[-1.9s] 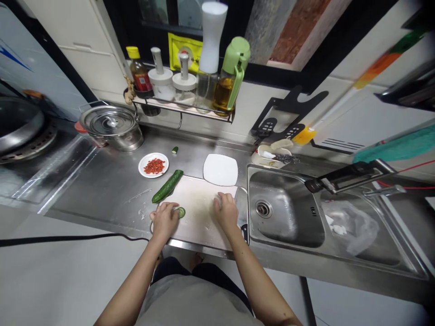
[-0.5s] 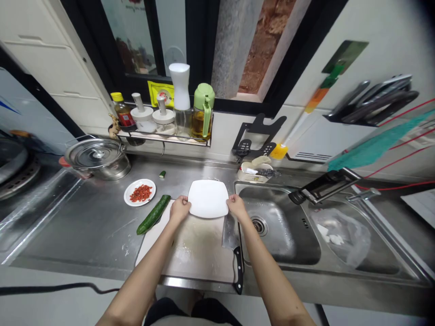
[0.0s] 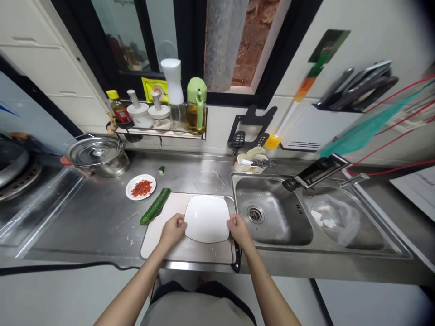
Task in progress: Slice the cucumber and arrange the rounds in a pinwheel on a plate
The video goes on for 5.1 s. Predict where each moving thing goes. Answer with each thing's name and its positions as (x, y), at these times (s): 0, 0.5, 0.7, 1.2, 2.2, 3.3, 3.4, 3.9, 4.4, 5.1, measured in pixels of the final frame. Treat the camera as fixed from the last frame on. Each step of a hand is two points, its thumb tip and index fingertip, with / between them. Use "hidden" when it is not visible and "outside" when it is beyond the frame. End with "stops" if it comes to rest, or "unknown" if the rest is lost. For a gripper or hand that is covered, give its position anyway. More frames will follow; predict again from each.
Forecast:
white square plate: (207, 218) (200, 226) (199, 228) (199, 228) (198, 226) stops
thin cucumber slice: hidden hidden hidden hidden hidden (175, 226) (180, 227) (189, 223) (194, 218) (197, 210)
left hand: (183, 224)/(186, 219) (176, 233)/(179, 229) (175, 234)/(178, 230) (175, 235)/(179, 230) (175, 233)/(177, 226) (172, 228)/(170, 229) (178, 228)/(176, 228) (187, 218)/(187, 230) (194, 218)/(191, 217) (195, 211)/(196, 207)
right hand: (229, 222)/(230, 221) (223, 229)/(223, 229) (221, 229)/(221, 230) (222, 230)/(220, 229) (220, 227)/(220, 227) (203, 226)/(200, 222) (195, 225)/(191, 221) (195, 220)/(193, 223) (198, 219)/(196, 221) (201, 212)/(199, 215)

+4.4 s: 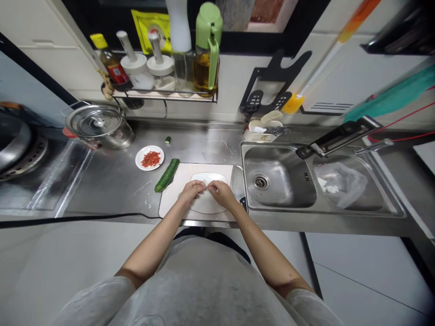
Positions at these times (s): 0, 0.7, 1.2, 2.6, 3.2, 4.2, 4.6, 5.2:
thin cucumber slice: (207, 187) (209, 178) (209, 178) (207, 176) (208, 176) stops
thin cucumber slice: hidden hidden hidden hidden hidden (183, 195) (183, 196) (197, 198)
left hand: (207, 186)/(204, 185) (207, 180)/(207, 176) (207, 180)/(208, 175) (210, 188)/(211, 181) (208, 189)/(210, 181) (180, 198)/(178, 194) (179, 199)/(181, 197) (196, 198)/(193, 196)
right hand: (210, 187)/(208, 189) (212, 181)/(210, 184) (212, 182)/(212, 183) (211, 173)/(214, 174) (211, 174)/(215, 175) (224, 192)/(224, 195) (223, 196)/(222, 199) (200, 195)/(197, 193)

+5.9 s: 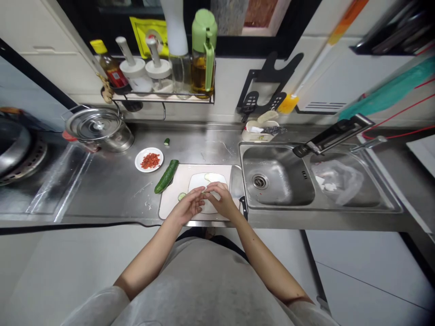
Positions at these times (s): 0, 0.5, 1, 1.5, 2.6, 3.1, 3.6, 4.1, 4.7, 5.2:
thin cucumber slice: (204, 191) (205, 192) (205, 188) (206, 189) (209, 181) stops
left hand: (202, 191)/(204, 188) (207, 197)/(205, 187) (208, 192)/(205, 182) (208, 193)/(203, 187) (206, 180)/(206, 179) stops
right hand: (207, 193)/(205, 194) (210, 194)/(208, 195) (211, 193)/(211, 196) (212, 191)/(212, 195) (213, 177)/(213, 179) (213, 177)/(213, 179) (213, 177)/(214, 177) (214, 177)/(215, 176) (215, 180)/(217, 181) (212, 183)/(215, 185)

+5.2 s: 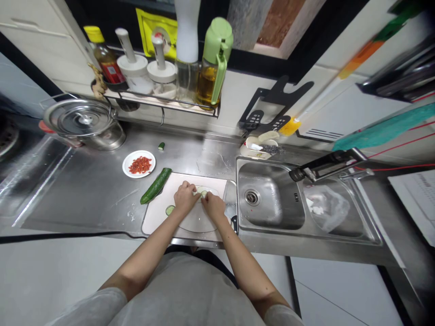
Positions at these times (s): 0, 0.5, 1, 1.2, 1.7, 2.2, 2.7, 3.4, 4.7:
thin cucumber slice: (170, 210) (170, 210) (170, 210) (171, 211) (174, 210) (199, 212) (204, 207) (201, 204) (210, 209)
left hand: (198, 193)/(195, 192) (193, 192)/(191, 193) (170, 213)/(168, 206) (169, 212)/(169, 207) (172, 211)/(172, 211) (202, 215)/(198, 208) (202, 205)/(202, 201) (203, 210)/(200, 196) (208, 213)/(215, 202)
right hand: (204, 198)/(206, 199) (208, 201)/(211, 205) (220, 217)/(221, 224) (220, 217)/(220, 223) (220, 219)/(220, 225) (202, 212)/(203, 213) (207, 207)/(206, 209) (204, 210)/(205, 213) (213, 215)/(213, 217)

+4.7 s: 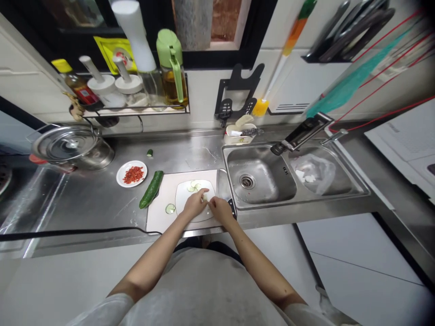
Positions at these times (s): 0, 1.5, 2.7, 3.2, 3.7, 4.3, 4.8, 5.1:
left hand: (205, 201)/(209, 191) (206, 195)/(207, 195) (164, 209)/(164, 207) (163, 212)/(163, 209) (167, 208)/(165, 207) (166, 209)/(166, 205) (167, 208)/(166, 209) (178, 208)/(175, 209)
right hand: (210, 202)/(210, 205) (212, 203)/(210, 199) (233, 202)/(232, 198) (229, 205)/(226, 200) (225, 207)/(224, 203) (224, 209)/(222, 205) (220, 210)/(217, 207) (197, 206)/(194, 201)

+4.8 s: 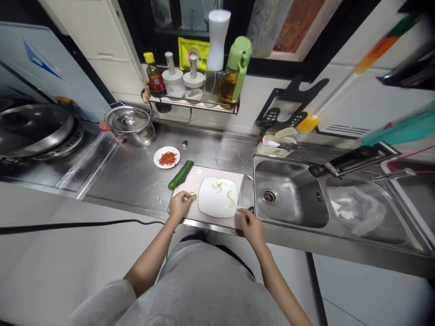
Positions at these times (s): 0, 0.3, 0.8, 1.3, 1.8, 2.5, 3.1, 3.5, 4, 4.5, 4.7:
thin cucumber slice: (193, 197) (206, 198) (219, 196) (222, 192) (222, 192) (227, 191) (230, 196) (230, 197) (230, 196) (231, 202) (231, 202)
left hand: (192, 197)/(190, 197) (206, 199)/(202, 198) (217, 195)/(216, 193) (221, 196)/(218, 187) (223, 198)/(220, 187) (227, 195)/(227, 188) (228, 198)/(228, 197) (227, 199)/(228, 197) (225, 198)/(228, 196) (230, 197)/(230, 197) (230, 197)/(230, 197)
right hand: (242, 214)/(239, 210) (224, 202)/(220, 197) (224, 197)/(221, 198) (223, 199)/(223, 200) (224, 199)/(224, 201) (231, 193)/(231, 193) (233, 197)/(232, 196) (232, 197)/(233, 196) (232, 197)/(233, 195) (240, 200)/(241, 202) (238, 200)/(238, 202)

